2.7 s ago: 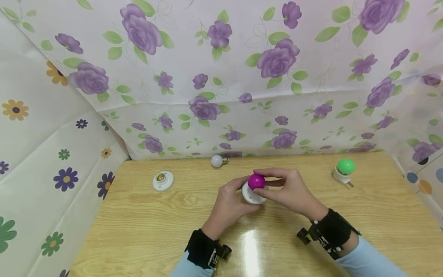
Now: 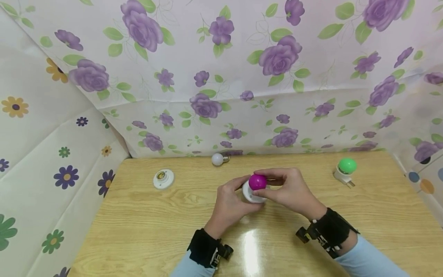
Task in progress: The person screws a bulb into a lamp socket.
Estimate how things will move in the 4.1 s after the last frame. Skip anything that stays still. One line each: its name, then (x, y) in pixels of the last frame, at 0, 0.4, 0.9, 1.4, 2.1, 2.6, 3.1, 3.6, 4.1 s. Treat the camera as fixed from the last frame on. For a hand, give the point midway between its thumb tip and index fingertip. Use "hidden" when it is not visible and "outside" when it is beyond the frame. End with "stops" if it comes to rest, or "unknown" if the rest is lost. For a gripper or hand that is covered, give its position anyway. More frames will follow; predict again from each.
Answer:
magenta light bulb: (258, 182) (256, 183) (255, 184) (255, 183) (252, 178) (251, 177) (255, 179) (256, 180) (272, 173)
white round lamp socket: (252, 193) (252, 195) (250, 194) (251, 194) (252, 189) (253, 188) (256, 189) (257, 190) (270, 183)
left hand: (254, 188) (254, 189) (253, 188) (252, 188) (250, 186) (249, 185) (252, 187) (253, 189) (240, 178)
right hand: (253, 183) (252, 183) (251, 184) (251, 183) (260, 178) (261, 182) (256, 188) (255, 188) (269, 182)

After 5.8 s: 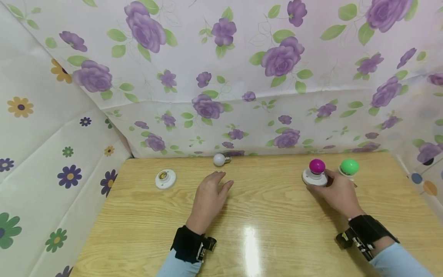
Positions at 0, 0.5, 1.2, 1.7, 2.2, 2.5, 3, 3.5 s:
white round socket with exposed brass thread: (165, 179) (165, 179) (165, 179) (165, 179) (167, 177) (168, 177) (168, 178) (183, 179)
left hand: (227, 177) (223, 178) (191, 165) (173, 166) (166, 170) (167, 173) (170, 180) (184, 180)
right hand: (310, 177) (313, 176) (296, 171) (284, 177) (284, 178) (282, 179) (280, 179) (270, 175)

